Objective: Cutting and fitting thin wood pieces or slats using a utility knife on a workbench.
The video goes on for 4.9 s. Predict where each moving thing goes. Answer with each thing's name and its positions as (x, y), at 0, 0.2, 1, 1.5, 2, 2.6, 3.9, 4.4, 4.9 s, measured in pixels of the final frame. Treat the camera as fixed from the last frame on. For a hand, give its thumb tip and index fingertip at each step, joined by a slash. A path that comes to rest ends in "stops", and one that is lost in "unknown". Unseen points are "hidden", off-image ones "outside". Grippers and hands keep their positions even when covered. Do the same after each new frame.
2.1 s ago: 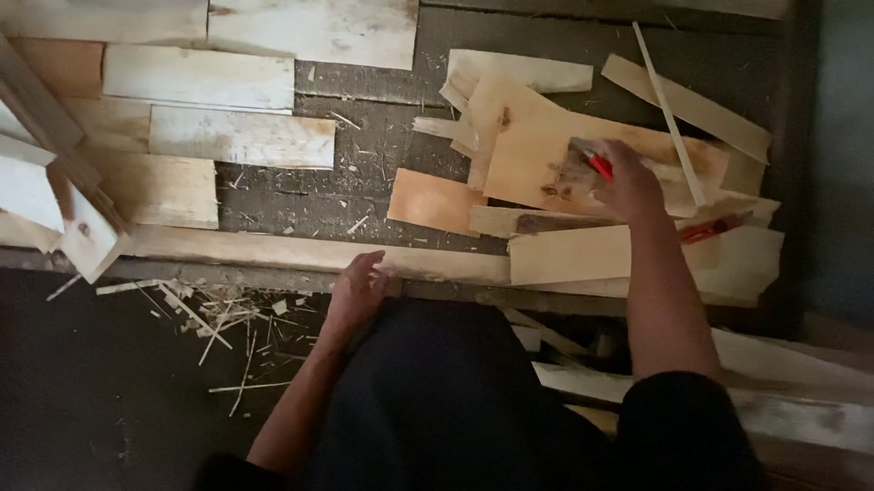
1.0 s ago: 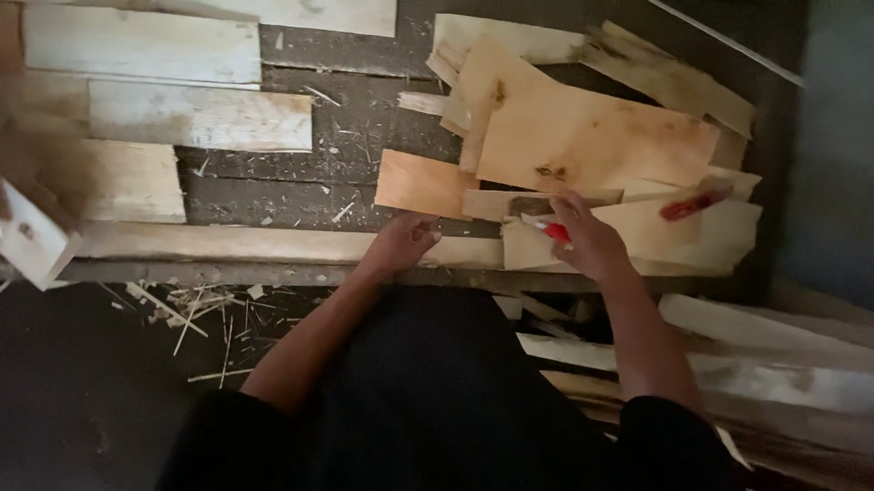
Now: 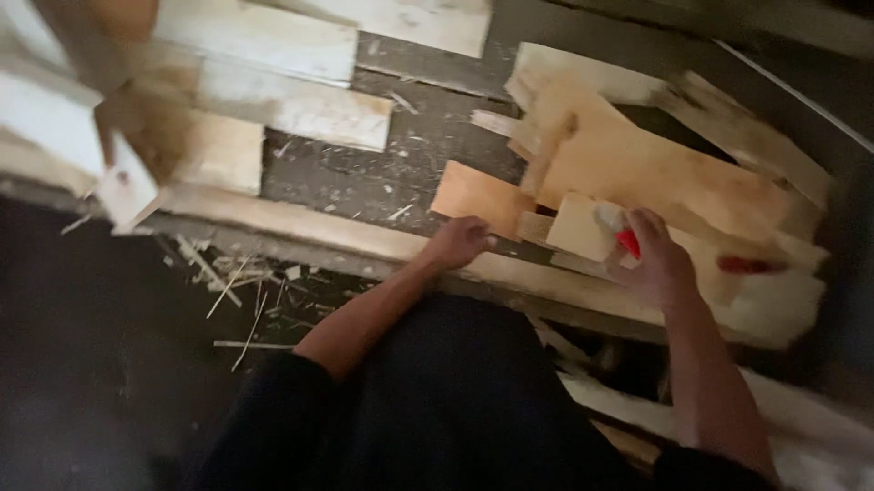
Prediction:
red utility knife with blade out: (625, 239) (621, 222) (635, 153) (689, 122) (822, 50) (652, 48) (832, 99) (685, 77) (586, 96)
tan rectangular veneer slat: (642, 245) (626, 231) (541, 209) (540, 212) (554, 210) (563, 209) hidden hidden hidden
large knotted veneer sheet: (649, 177) (649, 177) (649, 177) (638, 164) (698, 78) (547, 90) (528, 163) (510, 164) (594, 213)
wide tan veneer sheet: hidden hidden hidden hidden (755, 170) hidden (752, 101) (605, 160) (509, 169)
left hand: (493, 242)/(481, 236) (511, 232)/(511, 221) (459, 214)/(462, 214) (457, 209)/(460, 206) (478, 199)/(480, 191) (534, 181)/(535, 164) (469, 174)/(474, 184) (495, 169)/(511, 163) (488, 179)/(482, 178)
right hand: (610, 266)/(632, 211) (596, 248)/(642, 180) (618, 188)/(656, 113) (668, 138)/(693, 115) (789, 77)/(826, 42) (623, 62)/(653, 43) (827, 128)/(857, 97) (659, 76)/(669, 91) (563, 100)/(575, 93)

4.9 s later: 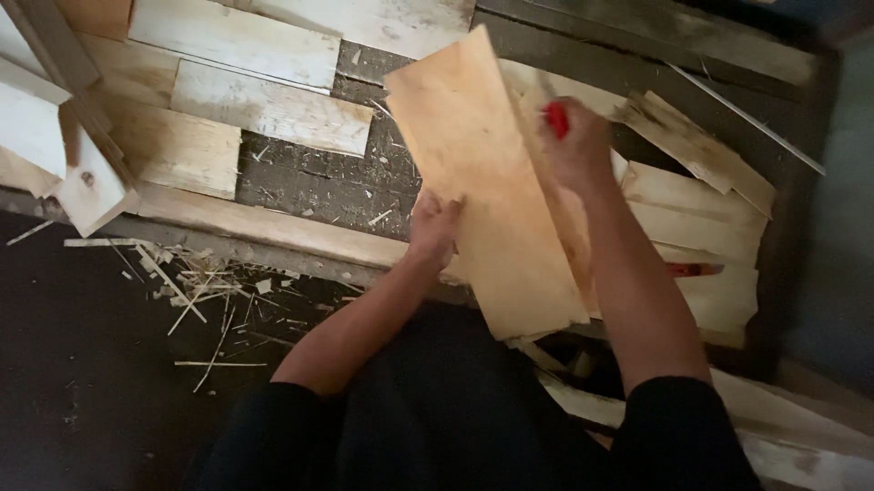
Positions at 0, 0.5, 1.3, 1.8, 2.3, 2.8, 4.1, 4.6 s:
red utility knife with blade out: (556, 117) (573, 210) (603, 191) (630, 137) (666, 110) (577, 123) hidden (594, 226)
tan rectangular veneer slat: hidden hidden (547, 185) (582, 100) (585, 72) (509, 123) (339, 128) (32, 125)
large knotted veneer sheet: (567, 225) (491, 172) (434, 160) (433, 170) (455, 172) hidden (406, 140) (114, 132)
wide tan veneer sheet: (485, 184) (419, 184) (379, 189) (371, 189) (389, 188) (443, 177) (251, 129) hidden
long pale veneer slat: hidden hidden hidden hidden (713, 221) (585, 229) (348, 175) (73, 178)
tan rectangular veneer slat: hidden hidden hidden hidden hidden hidden (616, 66) (540, 210)
left hand: (465, 194)/(458, 193) (395, 191)/(392, 184) (350, 190)/(358, 196) (342, 196)/(350, 212) (363, 194)/(366, 210) (419, 181)/(421, 193) (297, 171)/(304, 180) outside
right hand: (535, 120)/(545, 114) (559, 217)/(579, 195) (590, 206)/(604, 186) (616, 146)/(633, 135) (650, 115)/(665, 96) (553, 135)/(557, 124) (661, 147)/(665, 154) (572, 222)/(578, 220)

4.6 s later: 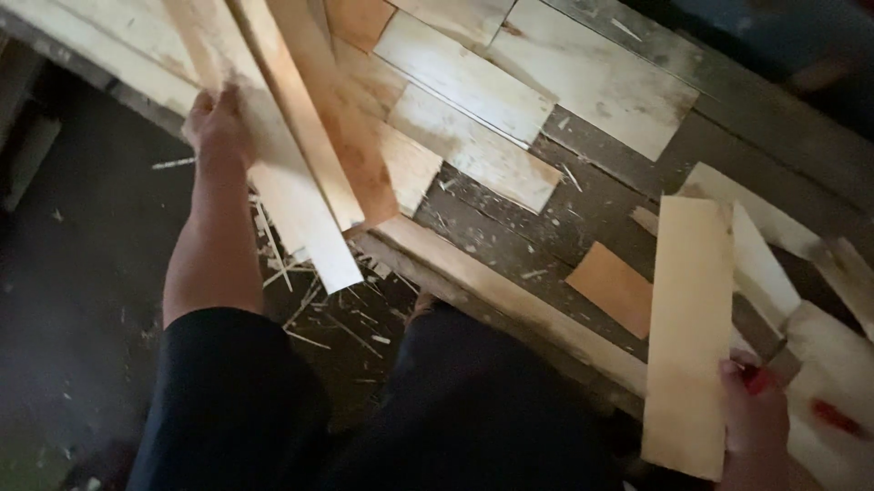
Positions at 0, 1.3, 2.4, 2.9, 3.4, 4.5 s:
red utility knife with blade out: (751, 378) (605, 274) (684, 274) (684, 395) (696, 417) (682, 378)
tan rectangular veneer slat: (298, 102) (238, 79) stops
large knotted veneer sheet: (341, 123) (271, 86) stops
tan rectangular veneer slat: (690, 334) (551, 235) (392, 219) (398, 225) (409, 228) (434, 233)
small orange veneer piece: (612, 286) hidden (670, 233) (698, 174) stops
narrow grey-white veneer strip: (818, 421) (818, 421) (818, 421) (818, 421) (818, 421) (731, 371)
dark red utility knife: (839, 419) (839, 419) (839, 419) (839, 419) (839, 419) (756, 261)
broad pale veneer offcut: (826, 443) (826, 443) (826, 443) (826, 443) (807, 434) (751, 312)
dark brown veneer strip: (713, 326) (713, 326) (713, 326) (713, 326) (713, 326) (741, 382)
left hand: (230, 83)/(232, 84) (490, 211)/(505, 211) (372, 229)/(371, 225) (379, 235)/(379, 230) (389, 239)/(389, 233) (414, 241)/(413, 236)
right hand: (728, 364)/(729, 362) (596, 270)/(598, 269) (665, 283)/(720, 245) (724, 388)/(707, 394) (734, 420)/(728, 416) (713, 373)/(707, 371)

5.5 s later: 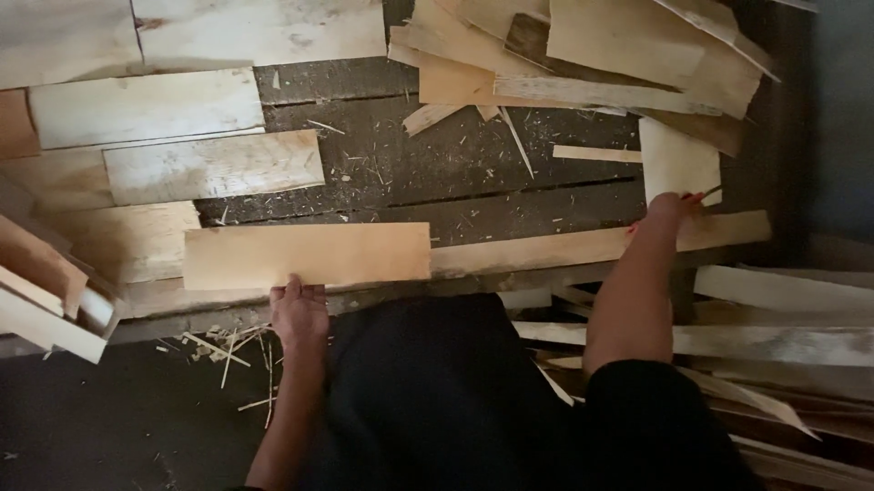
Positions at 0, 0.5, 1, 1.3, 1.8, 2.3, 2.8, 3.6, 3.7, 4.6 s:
red utility knife with blade out: (683, 205) (641, 187) (557, 191) (495, 212) (508, 211) (497, 214) (496, 208) (477, 186) stops
tan rectangular veneer slat: (307, 255) (313, 249) (337, 229) (348, 222) (362, 234) (355, 240) (374, 209) (364, 206) (364, 206) (338, 219)
short pale veneer rectangle: (680, 161) (674, 147) (658, 150) stops
left hand: (292, 277)/(290, 278) (298, 270)/(296, 269) (322, 255)/(325, 250) (324, 245)/(323, 238) (226, 256)/(213, 243) (216, 253)/(215, 244) (200, 247)/(198, 232) (225, 260)/(204, 240) (231, 256)/(207, 238) (220, 243)/(233, 249)
right hand: (672, 161)/(669, 163) (663, 167)/(659, 172) (543, 168)/(546, 165) (471, 206)/(472, 197) (484, 208)/(487, 199) (476, 216)/(479, 206) (476, 204)/(479, 196) (461, 191)/(461, 182) (462, 191)/(463, 182) (450, 196)/(461, 185)

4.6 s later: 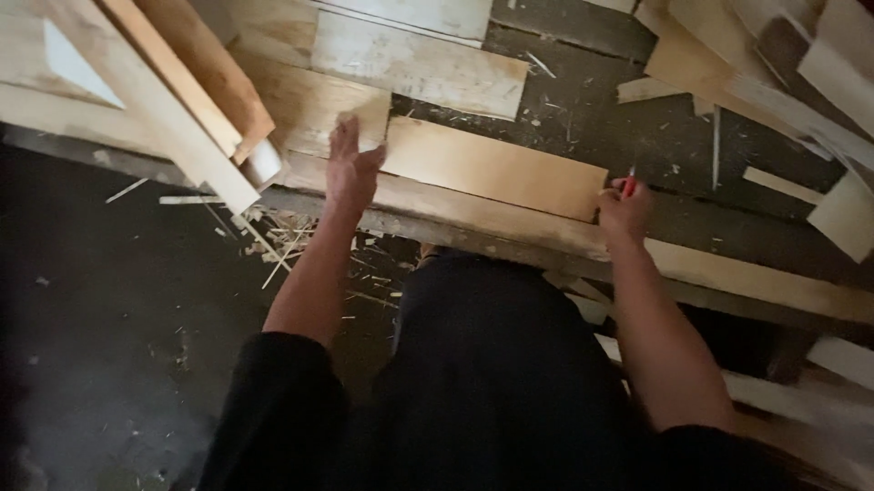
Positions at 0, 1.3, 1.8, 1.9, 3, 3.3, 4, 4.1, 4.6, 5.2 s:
red utility knife with blade out: (628, 187) (628, 187) (620, 188) (619, 190) (620, 191) (614, 192) (582, 186) (581, 189) (585, 188) (776, 134)
tan rectangular veneer slat: (493, 169) (492, 166) (490, 168) (492, 170) (489, 171) (486, 173) (466, 172) (467, 174) (472, 175) (483, 181)
narrow grey-white veneer strip: (799, 116) (799, 116) (799, 116) (799, 116) (799, 116) (799, 116) (799, 116) (799, 116) (799, 116) (831, 149)
left hand: (382, 147)/(388, 158) (385, 153)/(386, 149) (378, 156)/(385, 157) (373, 161)/(382, 156) (365, 164)/(387, 135) (393, 174)/(386, 136) (411, 166)/(369, 133) (414, 164)/(369, 133) (507, 224)/(500, 187) (510, 224)/(511, 191)
right hand: (601, 189)/(615, 183) (602, 192)/(615, 184) (594, 197)/(605, 186) (594, 195)/(604, 185) (594, 198)/(606, 189) (591, 194)/(602, 190) (562, 197)/(588, 187) (562, 198)/(588, 186) (568, 197)/(592, 189) (777, 138)/(795, 112)

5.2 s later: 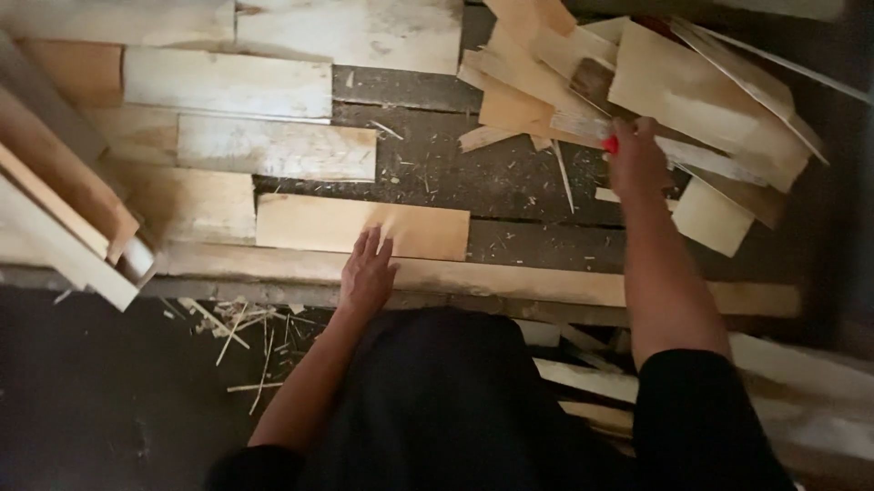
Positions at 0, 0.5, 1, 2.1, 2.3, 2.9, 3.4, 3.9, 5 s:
red utility knife with blade out: (610, 143) (623, 138) (697, 173) (472, 233) (468, 229) (469, 201) (414, 189) (403, 199) (444, 202)
narrow grey-white veneer strip: (662, 147) (669, 149) (603, 146) (397, 198) (398, 190) (462, 141) (384, 128) (356, 143) (354, 180)
left hand: (395, 268)/(389, 238) (391, 260)/(384, 238) (377, 243)/(369, 226) (299, 213)/(302, 217) (300, 211)/(304, 217) (334, 237)/(342, 235) (393, 273)/(395, 282) (389, 266)/(396, 268) (295, 228)/(262, 207)
right hand: (612, 147)/(619, 122) (617, 147)/(629, 128) (645, 119)/(668, 108) (460, 198)/(461, 196) (462, 191)/(466, 188) (461, 158)/(469, 150) (388, 181)/(390, 163) (378, 199)/(376, 182) (433, 211)/(430, 204)

